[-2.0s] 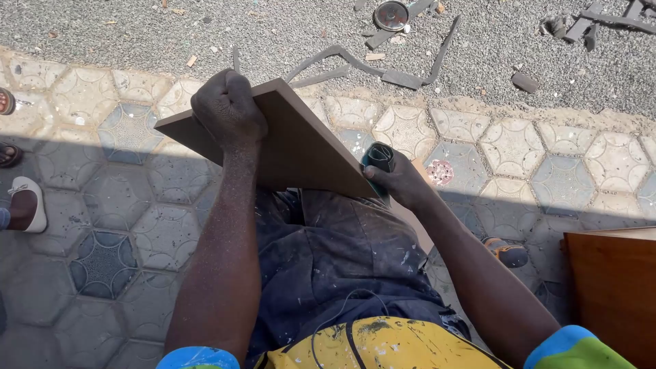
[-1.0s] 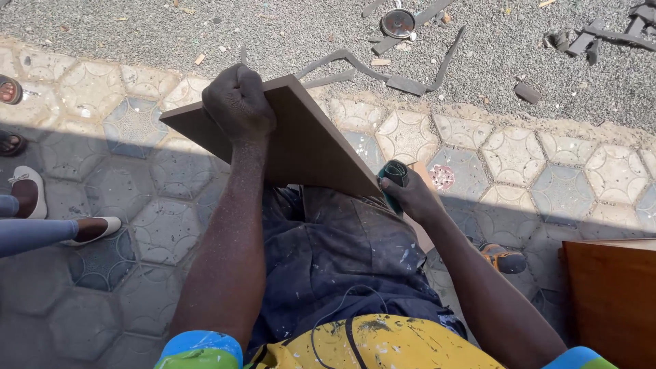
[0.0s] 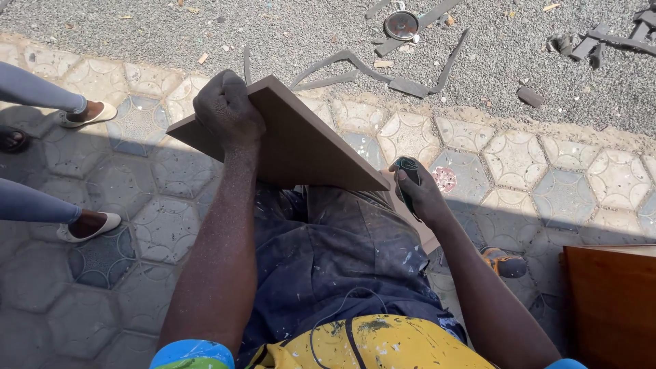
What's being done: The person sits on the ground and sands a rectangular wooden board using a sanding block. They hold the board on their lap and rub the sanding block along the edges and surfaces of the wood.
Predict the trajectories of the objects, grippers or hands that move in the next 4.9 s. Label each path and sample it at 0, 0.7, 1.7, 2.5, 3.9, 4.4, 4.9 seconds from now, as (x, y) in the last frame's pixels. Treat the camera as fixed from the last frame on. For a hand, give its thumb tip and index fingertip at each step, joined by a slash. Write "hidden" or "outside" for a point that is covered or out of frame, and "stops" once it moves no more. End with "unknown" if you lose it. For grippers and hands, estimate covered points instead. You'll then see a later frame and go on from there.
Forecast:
brown wooden board: (281, 141) (283, 138) (299, 142) (294, 137) (310, 136) (308, 129) (306, 135)
folded sandpaper sanding block: (407, 180) (338, 125) (410, 193) (384, 167) (406, 110) (421, 110) (402, 152)
left hand: (232, 82)/(240, 104) (239, 72)/(252, 97) (289, 62)/(294, 86) (290, 62)/(291, 90) (332, 75)/(330, 97) (352, 73)/(345, 93) (326, 70)/(324, 92)
right hand: (401, 172)/(393, 170) (325, 132)/(329, 115) (404, 187)/(392, 184) (372, 172)/(372, 166) (386, 113)/(379, 106) (404, 114)/(391, 105) (387, 151)/(380, 150)

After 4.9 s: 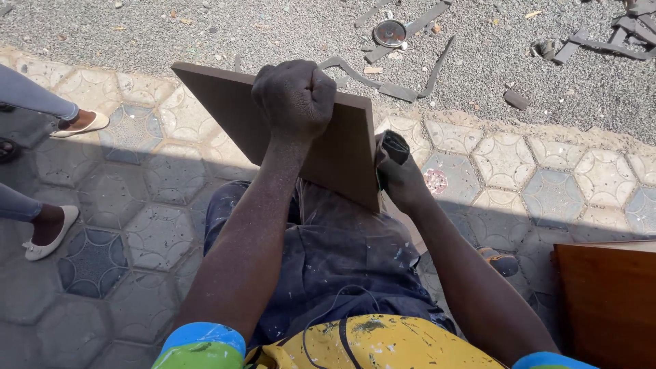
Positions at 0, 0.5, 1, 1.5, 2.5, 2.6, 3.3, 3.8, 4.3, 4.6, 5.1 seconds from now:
brown wooden board: (297, 137) (298, 138) (291, 137) (283, 136) (307, 137) (304, 142) (332, 134) (274, 94) (281, 150) (281, 144) (288, 141)
folded sandpaper sanding block: (393, 154) (392, 184) (402, 180) (392, 133) (444, 137) (414, 116) (459, 107) (425, 127) (374, 114) (376, 122) (379, 44)
left hand: (316, 73)/(314, 95) (285, 59)/(291, 86) (259, 69)/(261, 94) (312, 61)/(311, 83) (376, 73)/(369, 92) (387, 73)/(380, 88) (253, 74)/(256, 69) outside (311, 26)/(298, 78) (303, 5)/(299, 69) (337, 29)/(325, 77)
right hand: (377, 153)/(371, 153) (393, 183)/(383, 196) (396, 165)/(382, 170) (384, 125)/(376, 122) (439, 121)/(435, 105) (405, 101)/(413, 99) (461, 93)/(469, 108) (427, 117)/(419, 117) (371, 112)/(362, 116) (365, 111)/(374, 103) (366, 45)/(358, 36)

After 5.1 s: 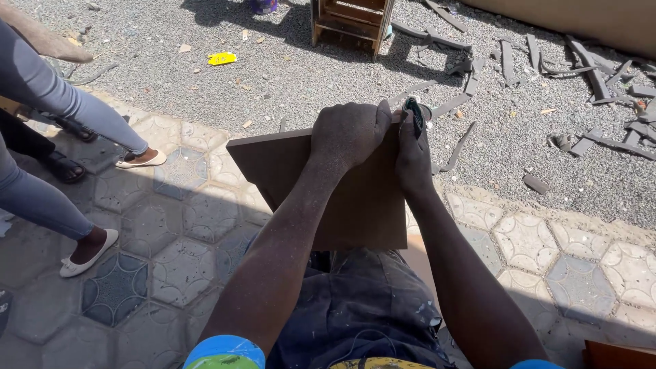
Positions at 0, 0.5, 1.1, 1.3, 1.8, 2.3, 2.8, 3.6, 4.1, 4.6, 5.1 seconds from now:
brown wooden board: (333, 184) (329, 186) (320, 193) (322, 193) (328, 188) (330, 189) (327, 193) (325, 191) (322, 193) (330, 189) (333, 188)
folded sandpaper sanding block: (413, 117) (391, 203) (383, 223) (380, 214) (374, 200) (384, 138) (388, 137) (374, 172) (376, 202) (384, 207) (392, 189)
left hand: (383, 104)/(368, 138) (345, 105)/(335, 132) (331, 113)/(325, 134) (337, 111)/(330, 132) (346, 101)/(337, 135) (358, 105)/(350, 134) (367, 110)/(358, 137) (349, 109)/(340, 139) (352, 113)/(339, 138) (363, 110)/(352, 131) (364, 105)/(357, 133)
right hand: (404, 117)/(396, 110) (385, 196)/(381, 196) (375, 214)/(375, 214) (353, 220)/(379, 190) (360, 204)/(380, 172) (362, 144)/(378, 106) (394, 103)/(379, 123) (388, 141)/(376, 152) (384, 181)/(374, 182) (397, 186)/(385, 190) (403, 147)/(377, 147)

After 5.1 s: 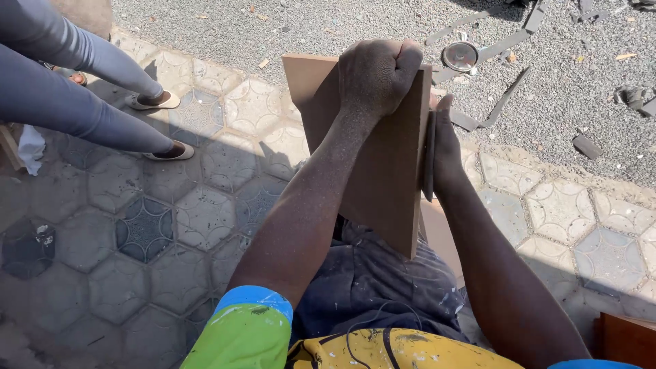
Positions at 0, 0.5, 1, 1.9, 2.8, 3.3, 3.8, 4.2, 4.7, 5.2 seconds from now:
brown wooden board: (363, 149) (364, 147) (367, 148) (369, 147) (347, 154) (349, 156) (356, 157) stops
folded sandpaper sanding block: (430, 152) (425, 132) (431, 61) (437, 182) (410, 67) (422, 186) (417, 147) (419, 119) (421, 132) (422, 134)
left hand: (409, 44)/(396, 82) (407, 42)/(390, 81) (404, 50)/(385, 84) (437, 35)/(420, 60) (403, 31)/(382, 73) (401, 46)/(376, 82) (424, 60)/(380, 82) (424, 58)/(381, 80) (429, 62)/(389, 85) (430, 61)/(389, 86)
right hand: (454, 103)/(415, 98) (454, 95)/(419, 105) (472, 13)/(433, 48) (454, 147)/(442, 160) (429, 23)/(411, 52) (434, 163)/(421, 166) (427, 124)/(421, 120) (426, 72)/(394, 84) (441, 105)/(415, 124) (439, 115)/(426, 123)

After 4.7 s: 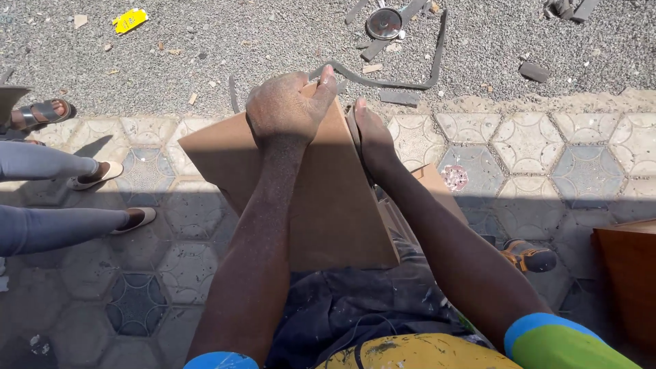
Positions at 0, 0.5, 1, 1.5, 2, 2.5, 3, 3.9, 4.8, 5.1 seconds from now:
brown wooden board: (297, 182) (294, 183) (297, 177) (300, 173) (325, 173) (333, 203) (338, 199) (334, 196) (340, 183) (329, 179)
folded sandpaper sanding block: (356, 135) (356, 137) (375, 185) (382, 202) (378, 178) (398, 196) (417, 208) (403, 206) (431, 222) (421, 212)
left hand: (329, 72)/(302, 103) (330, 70)/(303, 103) (319, 60)/(299, 99) (322, 53)/(298, 92) (360, 139)/(338, 119) (377, 191)/(363, 174) (386, 188)/(364, 169) (373, 185)/(337, 167) (404, 225)/(371, 178) (362, 209)/(350, 173)
right hand: (364, 104)/(348, 128) (364, 115)/(358, 125) (375, 162)/(361, 165) (390, 173)/(371, 186) (363, 168)/(381, 176) (370, 179)/(382, 185) (405, 175)/(408, 188) (392, 197)/(394, 199) (426, 234)/(417, 214) (413, 226)/(416, 193)

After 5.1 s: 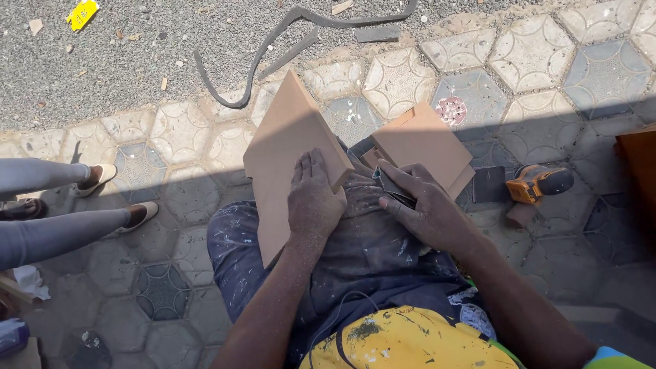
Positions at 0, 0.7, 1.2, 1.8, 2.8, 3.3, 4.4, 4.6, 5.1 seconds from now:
brown wooden board: (292, 164) (303, 179) (298, 187) (302, 179) (298, 180) (300, 188) (295, 189) (290, 189) (288, 191)
folded sandpaper sanding block: (390, 187) (343, 175) (336, 225) (384, 200) (370, 196) (372, 196) (354, 233) (346, 246) (352, 227)
left hand: (334, 188)/(314, 152) (319, 216)/(313, 181) (318, 218)/(313, 187) (340, 219)/(333, 185) (349, 207)/(330, 174) (339, 214)/(329, 183) (338, 217)/(325, 194) (329, 217)/(320, 193) (317, 227)/(317, 202)
right hand: (381, 205)/(383, 165) (342, 192)/(343, 142) (332, 259)/(328, 193) (375, 200)/(381, 199) (346, 192)/(366, 195) (343, 196)/(366, 190) (319, 242)/(347, 230) (308, 251)/(339, 247) (314, 229)/(342, 222)

